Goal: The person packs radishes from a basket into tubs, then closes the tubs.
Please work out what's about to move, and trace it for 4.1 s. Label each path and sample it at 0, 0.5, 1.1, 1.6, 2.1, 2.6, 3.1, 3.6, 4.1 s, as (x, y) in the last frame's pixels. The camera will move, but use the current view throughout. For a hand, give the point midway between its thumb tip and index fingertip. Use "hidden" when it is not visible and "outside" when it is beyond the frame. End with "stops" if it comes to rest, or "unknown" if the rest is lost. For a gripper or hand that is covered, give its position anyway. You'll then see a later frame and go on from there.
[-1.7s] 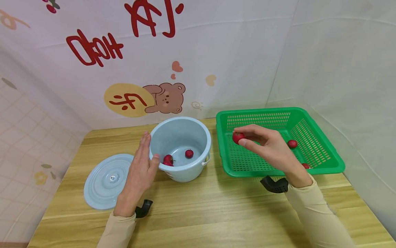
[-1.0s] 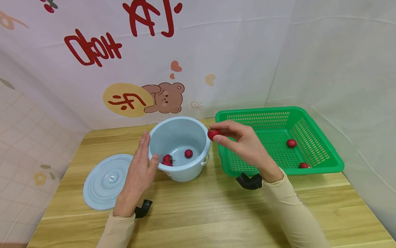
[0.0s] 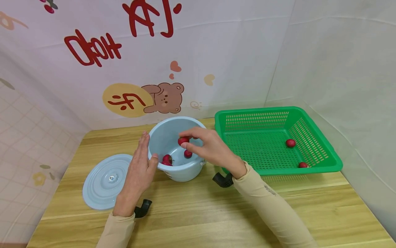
right hand: (181, 143) (178, 148) (191, 148) (230, 145) (258, 146) (283, 148) (292, 147) (294, 132) (280, 129)

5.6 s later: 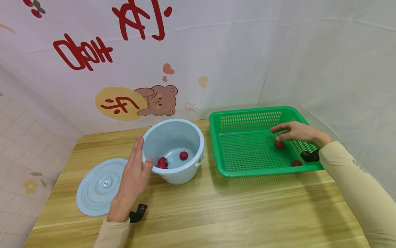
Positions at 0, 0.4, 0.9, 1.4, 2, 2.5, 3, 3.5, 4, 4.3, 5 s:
red radish: (280, 144) (280, 144) (277, 147) (277, 148) (275, 144) (272, 139) (270, 133) (270, 130) (266, 129) (261, 129) (241, 130)
right hand: (275, 136) (276, 141) (275, 145) (277, 148) (274, 145) (273, 139) (273, 133) (274, 130) (271, 128) (267, 128) (247, 129)

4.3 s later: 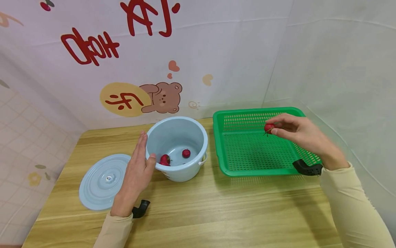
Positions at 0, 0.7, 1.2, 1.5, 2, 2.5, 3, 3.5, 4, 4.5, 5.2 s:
red radish: (269, 128) (250, 129) (229, 131) (215, 133) (193, 140) (182, 144) (179, 144) (183, 150) stops
right hand: (272, 128) (253, 129) (232, 132) (217, 134) (193, 142) (179, 144) (176, 145) (179, 144) (199, 153) (228, 154) (272, 146)

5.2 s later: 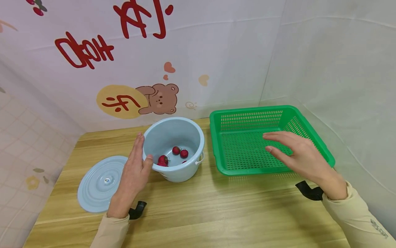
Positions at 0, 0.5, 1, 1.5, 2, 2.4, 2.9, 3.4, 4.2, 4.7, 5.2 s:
red radish: (294, 164) (294, 164) (294, 164) (294, 164) (294, 164) (294, 164) (294, 164) (285, 163) (279, 163) (278, 162) (279, 160)
right hand: (267, 145) (280, 145) (284, 148) (281, 151) (281, 154) (283, 152) (284, 156) (282, 161) (277, 165) (277, 165) (279, 160)

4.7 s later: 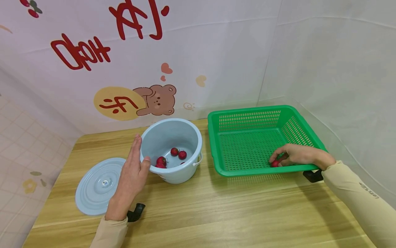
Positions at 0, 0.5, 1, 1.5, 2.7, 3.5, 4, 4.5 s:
red radish: (275, 163) (276, 159) (277, 152) (277, 148) (260, 142) (238, 139) (218, 137) (198, 138)
right hand: (276, 166) (277, 160) (279, 151) (282, 147) (268, 143) (245, 142) (224, 139) (203, 140)

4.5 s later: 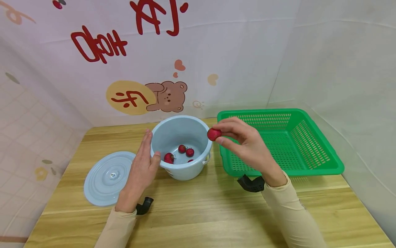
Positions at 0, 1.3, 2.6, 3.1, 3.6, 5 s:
red radish: (214, 134) (184, 142) (179, 160) stops
left hand: (156, 141) (156, 141) (114, 152) (90, 163) (83, 167) (87, 173)
right hand: (216, 137) (183, 145) (160, 160) (136, 177) (126, 182) (134, 171)

